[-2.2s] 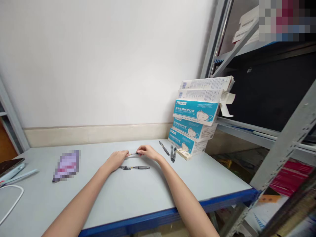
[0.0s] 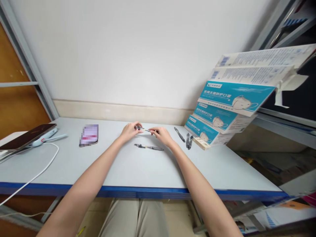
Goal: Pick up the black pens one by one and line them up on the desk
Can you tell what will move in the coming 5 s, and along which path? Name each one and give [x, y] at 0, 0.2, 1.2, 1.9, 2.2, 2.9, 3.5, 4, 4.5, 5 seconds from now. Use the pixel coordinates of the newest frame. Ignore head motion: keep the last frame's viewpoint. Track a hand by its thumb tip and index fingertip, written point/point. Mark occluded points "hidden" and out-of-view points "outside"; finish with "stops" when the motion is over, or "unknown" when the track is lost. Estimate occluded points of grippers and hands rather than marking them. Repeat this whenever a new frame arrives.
black gel pen: [149, 130] [149, 129] [148, 132] [165, 132] [165, 131] [149, 144] stops
black gel pen: [180, 134] [180, 134] [180, 134] [180, 134] [180, 134] [179, 127] [154, 125] [147, 128] [149, 131] [150, 131]
left hand: [144, 129]/[142, 126] [143, 126]/[143, 132] [144, 134]/[143, 135] [142, 131]/[141, 126] [137, 128]/[135, 127] [137, 128]/[136, 131] [141, 129]/[142, 123] [141, 126]/[138, 130] [143, 131]/[141, 133] [143, 130]/[141, 132]
right hand: [151, 129]/[148, 129] [151, 129]/[147, 128] [153, 129]/[150, 131] [151, 127]/[155, 135] [154, 125]/[157, 132] [175, 127]/[178, 127] [160, 126]/[160, 128] [150, 128]/[150, 129] [152, 130]/[150, 131] [153, 127]/[150, 131]

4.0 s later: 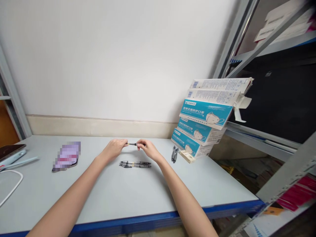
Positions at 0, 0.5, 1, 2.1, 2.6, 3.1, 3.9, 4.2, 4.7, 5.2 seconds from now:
black gel pen: [134, 144] [137, 148] [137, 147] [139, 149] [138, 144] [137, 147] [137, 147] [139, 146] [138, 144] [137, 147]
left hand: [128, 143]/[126, 147] [130, 147]/[128, 150] [130, 147]/[129, 149] [131, 148]/[128, 150] [128, 145]/[126, 147] [132, 148]/[131, 149] [132, 146]/[131, 148] [132, 147]/[133, 141] [130, 143]/[131, 149] [130, 145]/[130, 151]
right hand: [138, 144]/[137, 145] [139, 146]/[138, 147] [140, 143]/[138, 147] [138, 151]/[136, 144] [142, 147]/[139, 145] [140, 147]/[140, 143] [141, 145]/[140, 146] [141, 146]/[138, 145] [142, 145]/[140, 147] [142, 145]/[141, 150]

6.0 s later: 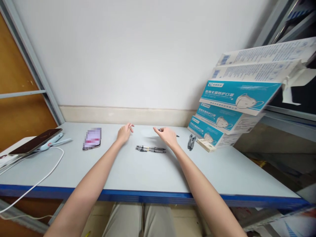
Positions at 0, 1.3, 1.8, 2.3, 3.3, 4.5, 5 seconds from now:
black gel pen: [167, 133] [156, 146] stops
black gel pen: [190, 142] hidden [184, 132] [153, 133] [151, 131] [151, 135] [151, 134]
left hand: [131, 124]/[134, 127] [136, 129]/[135, 135] [137, 130]/[136, 132] [145, 133]/[144, 134] [142, 132]/[141, 137] [145, 135]/[142, 137] [144, 135]/[142, 137]

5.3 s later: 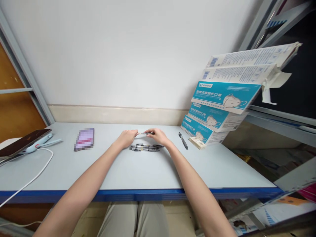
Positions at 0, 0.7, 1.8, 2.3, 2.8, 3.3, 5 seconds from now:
black gel pen: [145, 134] [144, 135] [146, 134] [146, 134] [146, 133] [148, 133] [145, 145]
right hand: [147, 136]/[144, 135] [148, 136]/[145, 136] [147, 135]/[147, 132] [147, 134]/[146, 133] [149, 132]/[147, 134] [151, 131]/[152, 137] [165, 127]/[165, 128]

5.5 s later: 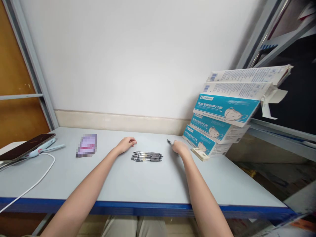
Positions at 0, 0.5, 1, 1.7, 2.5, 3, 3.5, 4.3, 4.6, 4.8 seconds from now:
black gel pen: [173, 145] [146, 142] [148, 141] stops
right hand: [174, 147]/[173, 145] [147, 142]/[145, 145] [148, 141]/[147, 142] [150, 143]/[149, 140] [149, 141]/[148, 144] [150, 141]/[147, 139] [152, 143]/[149, 142] [151, 145]/[150, 142] [151, 144]/[150, 141] [152, 141]/[149, 140]

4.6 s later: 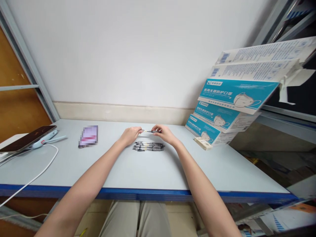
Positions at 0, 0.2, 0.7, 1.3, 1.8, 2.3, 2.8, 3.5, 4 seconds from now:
left hand: [142, 131]/[142, 134] [142, 131]/[142, 133] [144, 132]/[144, 130] [144, 132]/[145, 129] [141, 127]/[142, 123] [143, 132]/[143, 134] [143, 128]/[143, 134] [144, 131]/[143, 135] [144, 131]/[144, 130]

